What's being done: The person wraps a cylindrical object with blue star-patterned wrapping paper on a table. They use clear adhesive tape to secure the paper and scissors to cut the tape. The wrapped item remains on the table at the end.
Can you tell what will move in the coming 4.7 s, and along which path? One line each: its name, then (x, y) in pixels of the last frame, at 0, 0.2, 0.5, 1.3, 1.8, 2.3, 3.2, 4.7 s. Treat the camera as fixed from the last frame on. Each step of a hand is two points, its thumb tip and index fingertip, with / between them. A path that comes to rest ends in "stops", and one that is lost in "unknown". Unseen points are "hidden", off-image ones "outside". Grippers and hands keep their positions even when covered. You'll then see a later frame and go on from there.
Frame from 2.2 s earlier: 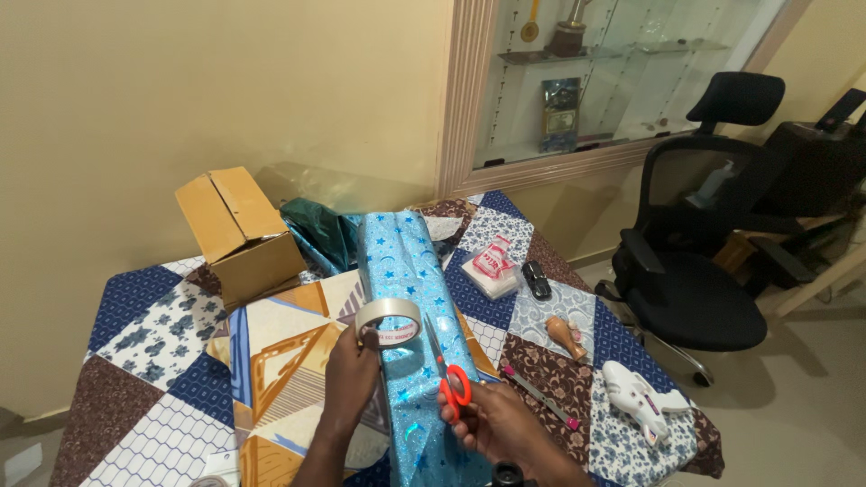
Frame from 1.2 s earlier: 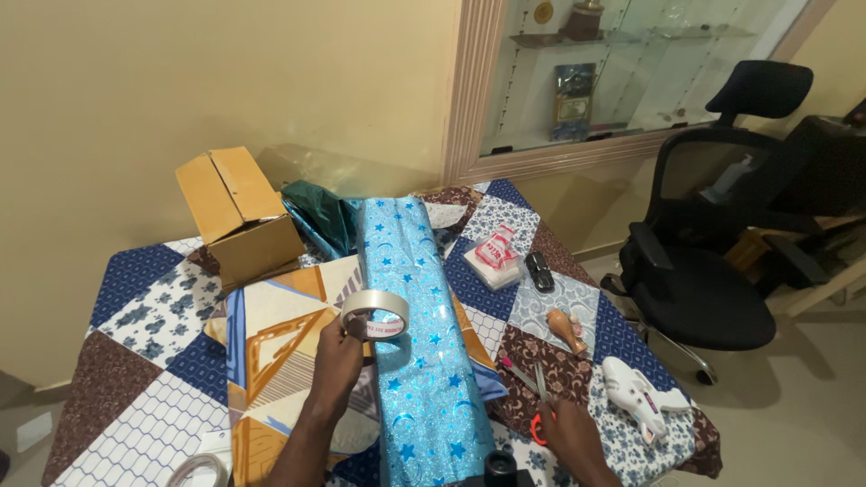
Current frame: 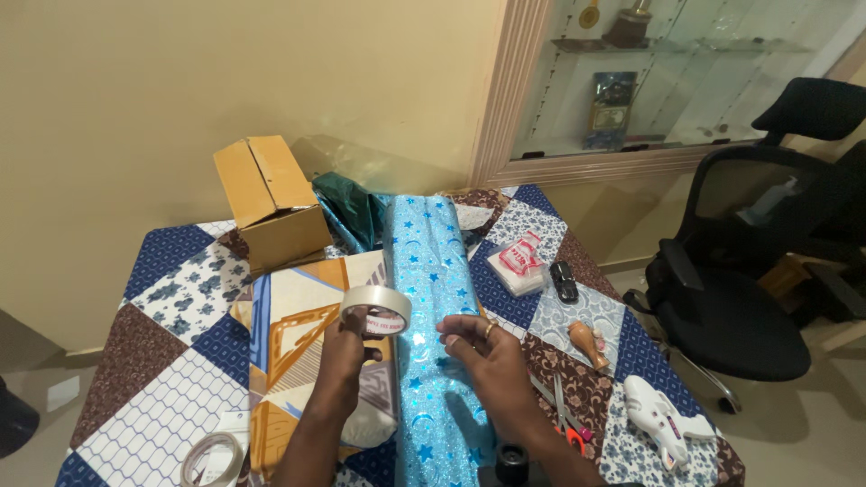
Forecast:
clear adhesive tape roll: (376, 310) (372, 305) (386, 298) (413, 318) (423, 323) (417, 312) (429, 283) (284, 292)
left hand: (356, 301)/(379, 311) (342, 300)/(381, 300) (373, 297)/(399, 277) (396, 287)/(425, 272) (402, 299)/(424, 288) (393, 296)/(411, 295) (414, 274)/(409, 273) (265, 283)/(276, 281)
right hand: (451, 339)/(443, 325) (447, 336)/(436, 319) (457, 328)/(438, 309) (479, 324)/(469, 315) (475, 315)/(468, 324) (509, 294)/(495, 313) (498, 284)/(492, 297) (354, 282)/(364, 286)

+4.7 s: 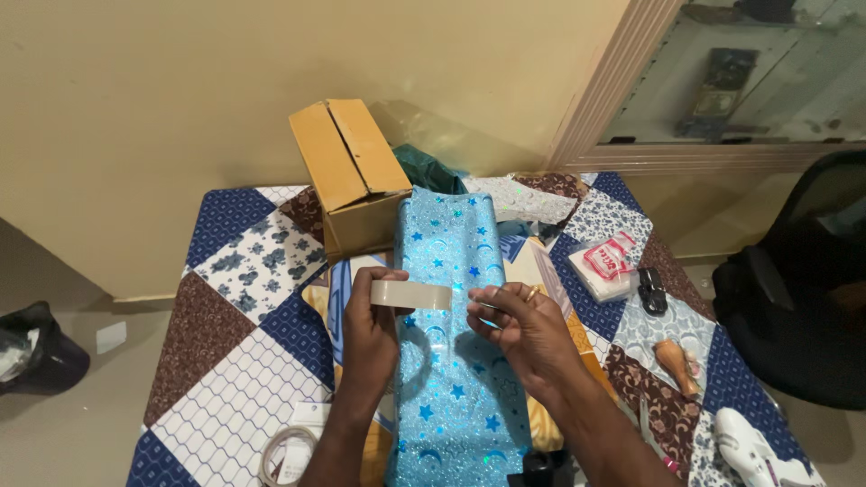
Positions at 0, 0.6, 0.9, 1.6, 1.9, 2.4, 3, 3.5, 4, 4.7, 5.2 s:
clear adhesive tape roll: (410, 295) (398, 284) (358, 280) (348, 287) (350, 293) (360, 304) (365, 302) (383, 299) (453, 271) (529, 262) (532, 264)
orange-handled scissors: (645, 427) (645, 427) (645, 427) (645, 427) (645, 427) (645, 427) (645, 427) (645, 427) (650, 436) (656, 446) (641, 436)
package in blue star-patterned paper: (455, 333) (455, 333) (455, 333) (455, 333) (455, 333) (455, 333) (459, 324) (469, 327) (507, 329) (586, 347) (586, 347)
left hand: (392, 283)/(400, 280) (379, 284)/(381, 270) (345, 272)/(342, 259) (335, 267)/(338, 269) (335, 286)/(342, 276) (351, 317)/(353, 294) (352, 314)/(356, 289) (370, 300)/(378, 290) (444, 272)/(435, 278) (524, 263)/(504, 262) (526, 264)/(507, 262)
right hand: (489, 293)/(497, 297) (521, 281)/(531, 283) (545, 276)/(556, 279) (530, 293)/(537, 293) (524, 293)/(533, 293) (516, 291)/(521, 296) (518, 295)/(517, 299) (519, 308)/(519, 305) (567, 340)/(563, 335) (646, 460)/(654, 463) (653, 459)/(664, 455)

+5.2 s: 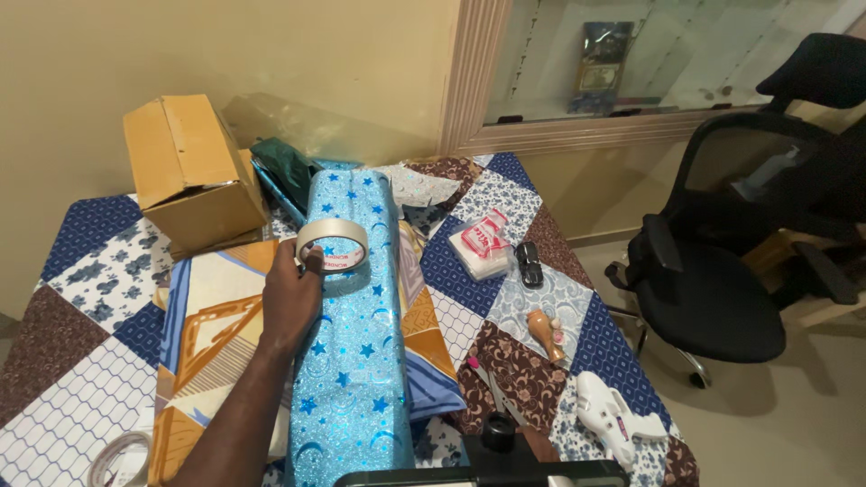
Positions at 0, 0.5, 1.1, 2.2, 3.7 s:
orange-handled scissors: (501, 403) (474, 385) (406, 336) (365, 306) (522, 353)
right hand: (514, 425)/(529, 420) (507, 411)/(523, 404) (436, 328)/(404, 364) (397, 293)/(384, 326) (530, 365)/(521, 365)

